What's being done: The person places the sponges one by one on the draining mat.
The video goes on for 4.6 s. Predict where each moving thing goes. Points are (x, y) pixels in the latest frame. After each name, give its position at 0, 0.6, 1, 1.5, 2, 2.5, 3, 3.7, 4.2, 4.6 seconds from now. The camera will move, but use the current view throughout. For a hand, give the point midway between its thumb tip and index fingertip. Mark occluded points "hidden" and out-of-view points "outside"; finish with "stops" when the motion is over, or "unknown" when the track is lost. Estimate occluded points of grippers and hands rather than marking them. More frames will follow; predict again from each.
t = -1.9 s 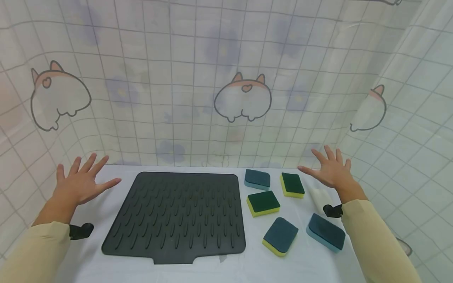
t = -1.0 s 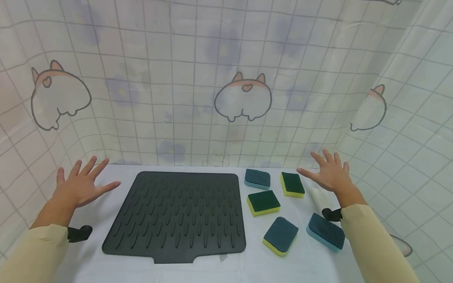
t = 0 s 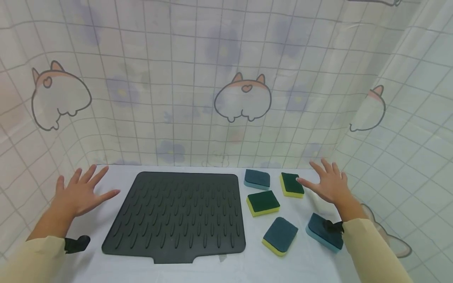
left hand: (116, 176) (118, 185) (122, 190) (125, 198) (126, 198) (126, 200) (125, 201) (125, 203) stops
right hand: (302, 171) (303, 178) (304, 182) (308, 191) (312, 201) (315, 211) (320, 220) (323, 224) (322, 227) (323, 229)

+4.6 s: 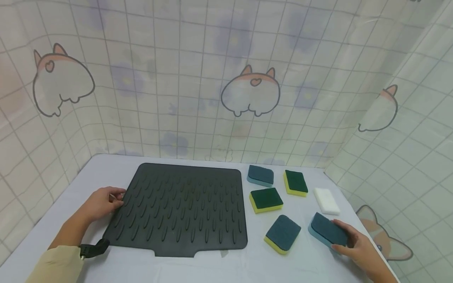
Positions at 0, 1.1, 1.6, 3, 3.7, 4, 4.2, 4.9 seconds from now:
blue sponge with dark teal scouring top: (328, 231) (327, 232) (327, 232) (327, 232) (326, 231) (327, 230) (327, 230) (322, 225)

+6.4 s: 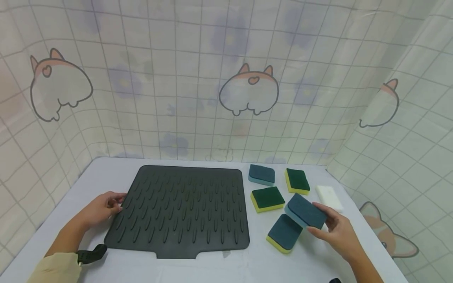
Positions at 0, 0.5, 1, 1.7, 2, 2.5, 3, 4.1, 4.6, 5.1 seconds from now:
blue sponge with dark teal scouring top: (306, 212) (295, 210) (284, 209) (272, 209) (267, 210) (257, 209) (247, 207) (227, 205) (217, 208) (206, 208)
right hand: (304, 210) (294, 208) (284, 207) (272, 207) (267, 208) (259, 207) (249, 205) (229, 203) (219, 205) (210, 205)

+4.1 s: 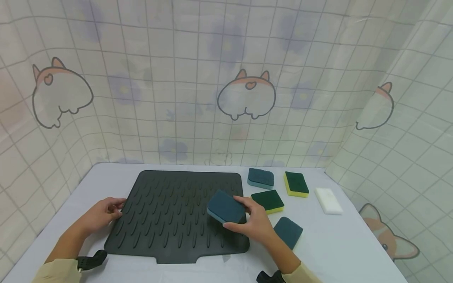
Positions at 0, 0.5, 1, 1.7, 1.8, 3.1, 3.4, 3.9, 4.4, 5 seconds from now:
blue sponge with dark teal scouring top: (226, 208) (216, 211) (206, 212) (195, 209) (193, 209) (175, 205) (171, 203) (166, 203) stops
right hand: (229, 206) (219, 209) (210, 208) (199, 206) (197, 206) (180, 202) (178, 201) (173, 201) stops

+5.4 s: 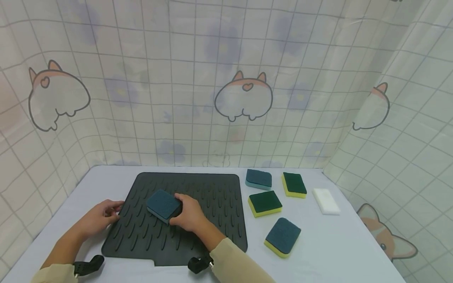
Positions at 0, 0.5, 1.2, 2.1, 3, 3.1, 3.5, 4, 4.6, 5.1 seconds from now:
blue sponge with dark teal scouring top: (163, 206) (163, 206) (157, 208) (148, 208) (140, 211) stops
right hand: (175, 205) (173, 206) (166, 209) (157, 211) (152, 215) (153, 214) (164, 212) (178, 212) (196, 214) (215, 213)

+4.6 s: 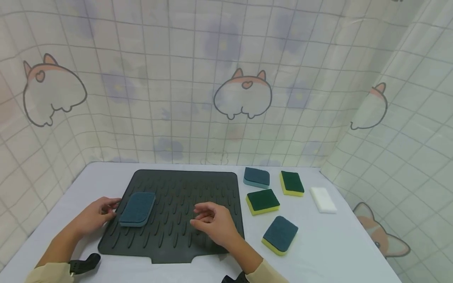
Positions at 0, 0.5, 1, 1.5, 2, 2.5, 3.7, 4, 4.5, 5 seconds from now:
right hand: (194, 212) (213, 211) (233, 217) (251, 220) (266, 225) (279, 223) stops

